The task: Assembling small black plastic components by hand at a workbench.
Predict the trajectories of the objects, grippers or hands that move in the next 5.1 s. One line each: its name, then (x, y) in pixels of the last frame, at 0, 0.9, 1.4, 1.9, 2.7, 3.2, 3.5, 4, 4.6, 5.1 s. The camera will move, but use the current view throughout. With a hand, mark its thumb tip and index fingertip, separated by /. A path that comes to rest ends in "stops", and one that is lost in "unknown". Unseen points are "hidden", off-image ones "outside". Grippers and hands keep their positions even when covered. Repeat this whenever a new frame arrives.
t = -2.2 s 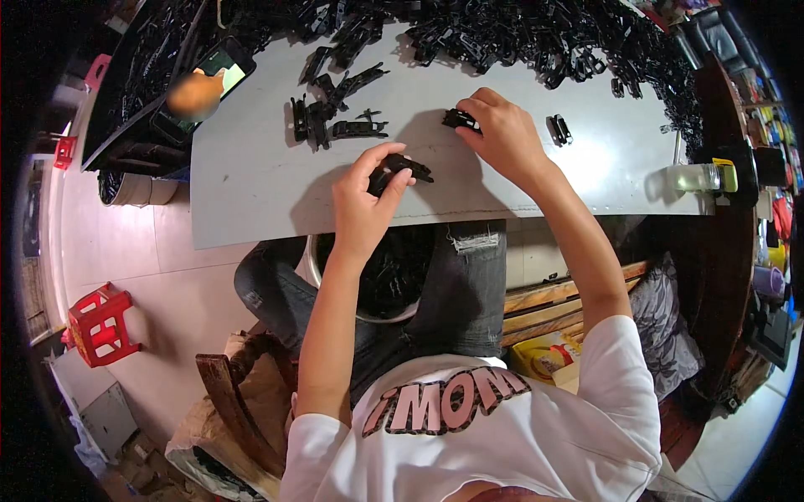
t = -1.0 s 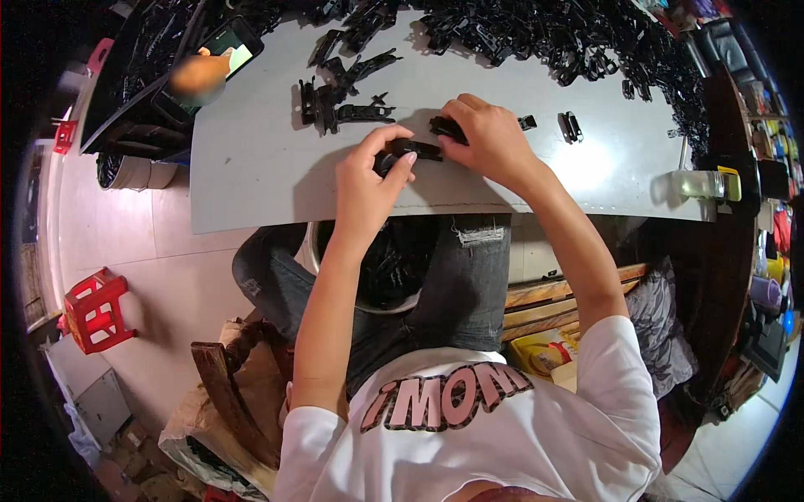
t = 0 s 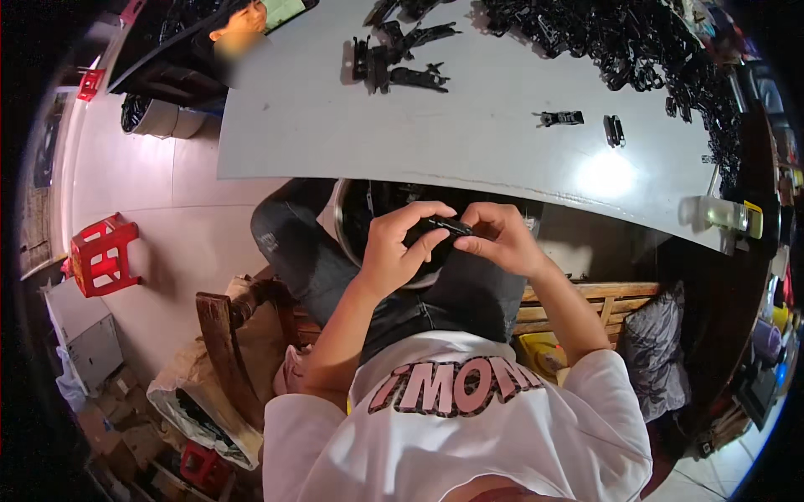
black plastic clip body: (560, 119) (560, 119) (560, 119) (560, 119) (544, 112) (453, 120) (448, 122) (461, 125) (448, 137) (462, 147)
black slotted plastic piece: (613, 131) (613, 131) (613, 131) (613, 131) (602, 117) (594, 107) (597, 107) (602, 106) (612, 104) (612, 104)
black plastic frame piece: hidden hidden hidden hidden hidden hidden hidden (576, 86) (524, 139) (536, 150)
left hand: (445, 232)/(445, 210) (500, 243)/(523, 236) (598, 281)/(620, 287) (540, 308)/(558, 310) (535, 128)/(553, 94) (460, 137)/(467, 96) (458, 142)/(457, 100) (472, 140)/(468, 97) (455, 141)/(452, 116) (467, 156)/(463, 132)
right hand: (456, 246)/(464, 237) (694, 447)/(663, 456) (676, 450)/(651, 448) (671, 161)/(666, 141) (595, 77)/(601, 61) (583, 99)/(590, 81) (554, 94)/(563, 74) (566, 87)/(578, 81) (525, 152)/(527, 139) (600, 107)/(606, 102)

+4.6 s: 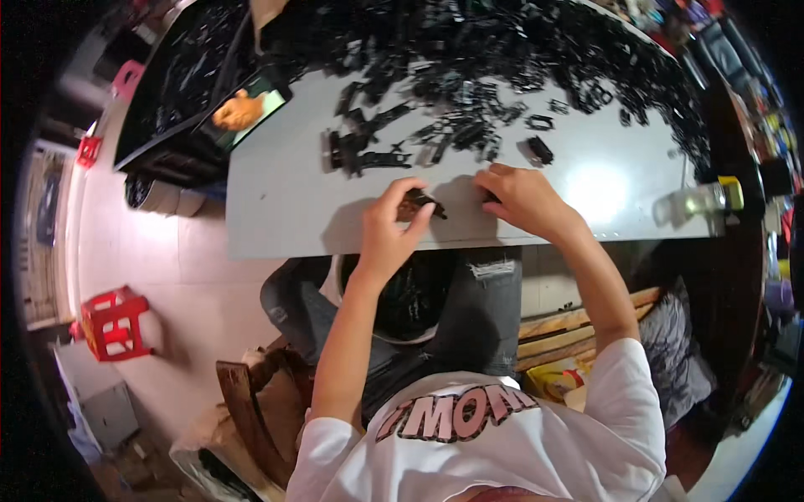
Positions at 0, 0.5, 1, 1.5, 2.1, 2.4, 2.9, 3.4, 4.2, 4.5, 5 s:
black plastic clip body: (422, 203) (435, 210) (441, 209) (436, 211) (439, 212) (441, 211) (440, 211) (437, 211) (413, 211) hidden hidden
black plastic frame piece: (487, 193) (499, 200) (499, 200) (499, 200) (495, 201) (488, 203) (481, 203) (459, 214) hidden hidden hidden
black slotted plastic piece: hidden (571, 149) (560, 186) (523, 195) (502, 201) (495, 203) (484, 201) (464, 213) (424, 216) hidden hidden
black plastic clip body: (384, 159) (384, 159) (384, 159) (384, 159) (384, 159) (384, 159) (384, 159) (384, 159) (384, 159) (396, 157) (419, 183)
black plastic frame piece: hidden hidden (499, 149) (499, 149) (499, 149) (499, 149) (499, 149) (499, 149) (499, 149) (521, 154) (512, 185)
left hand: (429, 206)/(423, 184) (441, 217)/(434, 197) (443, 220)/(437, 200) (434, 219)/(430, 201) (438, 223)/(434, 202) (437, 222)/(435, 202) (438, 221)/(437, 199) (436, 223)/(438, 198) (404, 201)/(413, 201) (386, 179)/(389, 165) (413, 195)/(409, 179)
right hand: (494, 202)/(494, 190) (559, 141)/(564, 135) (570, 192)/(568, 173) (525, 207)/(526, 185) (501, 211)/(504, 194) (499, 214)/(496, 193) (503, 227)/(486, 192) (469, 225)/(461, 201) (492, 154)/(502, 147) (516, 154)/(513, 136) (545, 158)/(555, 153)

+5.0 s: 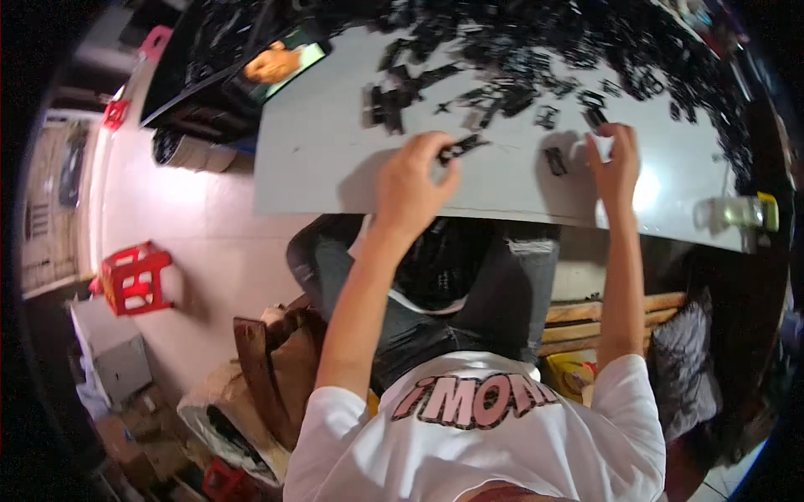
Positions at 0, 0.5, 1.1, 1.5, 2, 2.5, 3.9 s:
black slotted plastic piece: (595, 119) (610, 155) (560, 163) (494, 173) (486, 177) (483, 176) hidden
black plastic clip body: (460, 147) (466, 164) (469, 166) (461, 169) (460, 173) (461, 172) hidden
black plastic frame piece: (554, 161) (554, 161) (548, 157) (483, 172) hidden hidden hidden
black plastic frame piece: (546, 117) (546, 117) (546, 117) (546, 117) (546, 117) (546, 117) (526, 161)
black plastic clip body: hidden hidden (394, 113) (394, 113) (394, 113) (394, 113) (429, 145)
left hand: (452, 159)/(449, 141) (465, 174)/(464, 151) (460, 175)/(459, 154) (461, 180)/(467, 156) (466, 178)/(469, 157) (464, 169)/(471, 158) (418, 156)/(428, 144)
right hand: (590, 137)/(600, 133) (605, 154)/(611, 140) (553, 164)/(564, 155) (493, 187)/(491, 161) (476, 193)/(489, 186) (471, 187)/(484, 188) (541, 163)/(524, 143)

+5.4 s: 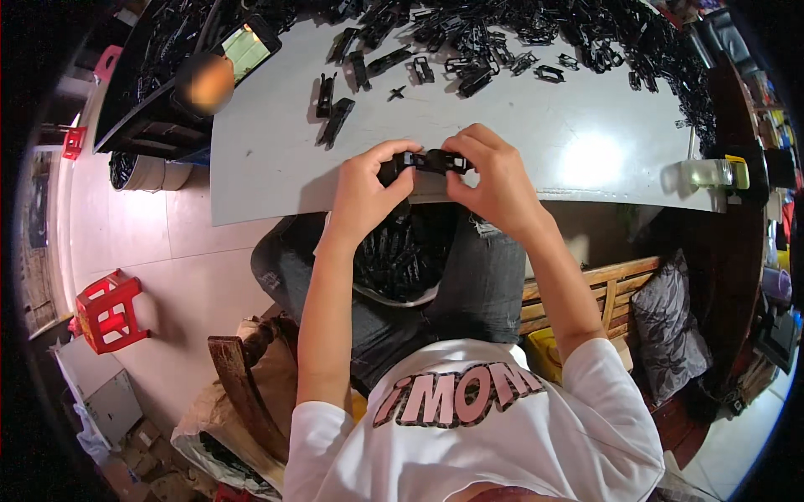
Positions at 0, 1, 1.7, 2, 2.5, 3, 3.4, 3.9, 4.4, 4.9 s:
black plastic clip body: (335, 122) (335, 122) (347, 118) (374, 139) (416, 152) (418, 151) (421, 152) (424, 152) (408, 159) (387, 156)
black plastic frame piece: (423, 70) (423, 70) (423, 70) (423, 70) (423, 70) (423, 70) (423, 70) (483, 132) hidden hidden
black slotted plastic piece: (549, 74) (549, 74) (549, 74) (547, 88) (543, 129) (541, 130) (532, 133) (491, 136) hidden hidden
left hand: (410, 170)/(415, 147) (403, 222)/(403, 199) (347, 133)/(340, 109) (380, 144)/(370, 121) (417, 158)/(417, 142) (411, 161)/(416, 141) (414, 161)/(420, 143) (417, 164)/(422, 141) (418, 164)/(420, 133) (377, 126)/(383, 120)
right hand: (454, 172)/(448, 147) (429, 113)/(426, 103) (522, 102)/(531, 94) (543, 92)/(546, 74) (546, 122)/(561, 127) (541, 119)/(547, 115) (524, 140)/(533, 121) (484, 138)/(490, 121) (431, 177)/(428, 149) (469, 120)/(462, 123)

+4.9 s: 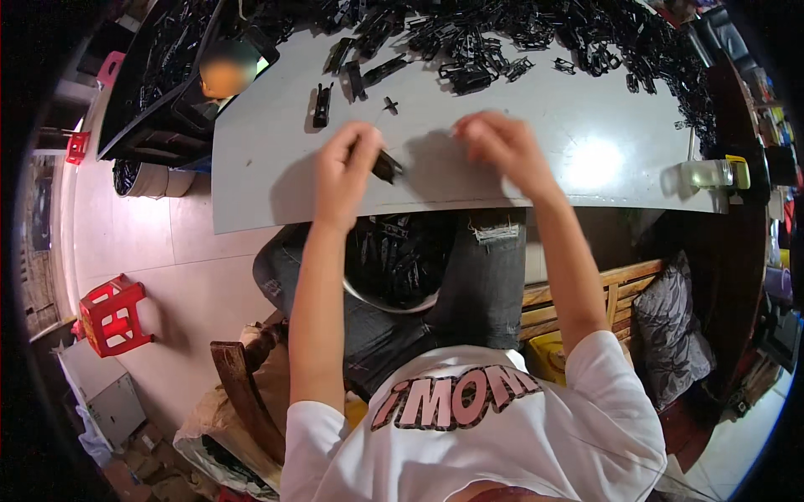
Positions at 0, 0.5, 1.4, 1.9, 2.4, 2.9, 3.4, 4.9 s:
black plastic clip body: (384, 70) (394, 71) (429, 174) (419, 171) (417, 153) (425, 151) (409, 148) hidden
black plastic frame piece: hidden hidden (479, 138) (478, 139) (478, 139) (473, 138) (428, 149) hidden
black slotted plastic piece: hidden hidden (472, 84) (473, 88) (493, 127) (485, 140) (443, 149) hidden
black slotted plastic piece: hidden hidden hidden hidden (463, 91) (463, 91) (463, 91) (511, 122)
left hand: (374, 136)/(380, 130) (381, 90)/(378, 71) (426, 153)/(406, 140) (423, 158)/(416, 145) (406, 148)/(409, 134) (410, 146)/(408, 135) (414, 143)/(412, 132) (397, 105)/(394, 92)
right hand: (465, 128)/(459, 130) (501, 72)/(504, 69) (496, 130)/(492, 125) (482, 89)/(483, 76) (496, 136)/(494, 111) (483, 148)/(479, 127) (448, 158)/(440, 135) (516, 108)/(516, 102)

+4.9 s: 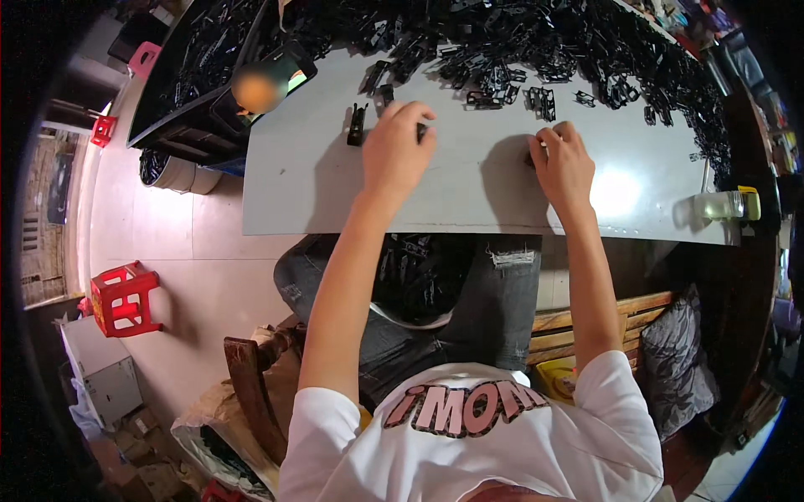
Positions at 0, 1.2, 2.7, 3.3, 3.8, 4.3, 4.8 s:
black slotted plastic piece: (534, 153) hidden (551, 173) (483, 169) (443, 192) (446, 202) hidden
black plastic frame piece: hidden hidden (475, 167) (477, 167) (436, 191) hidden hidden
black plastic frame piece: (484, 99) (466, 112) (441, 114) stops
black plastic clip body: (357, 124) (357, 124) (358, 145) (421, 190) (410, 191) (420, 204) hidden
left hand: (429, 129)/(427, 117) (470, 121)/(460, 102) (356, 152)/(352, 135) (416, 189)/(422, 183) (416, 180)/(421, 168) (434, 202)/(431, 178) (432, 236)/(434, 223)
right hand: (539, 140)/(540, 134) (503, 117)/(497, 99) (559, 181)/(551, 161) (490, 177)/(487, 157) (452, 205)/(444, 181) (450, 212)/(460, 195) (452, 122)/(449, 105)

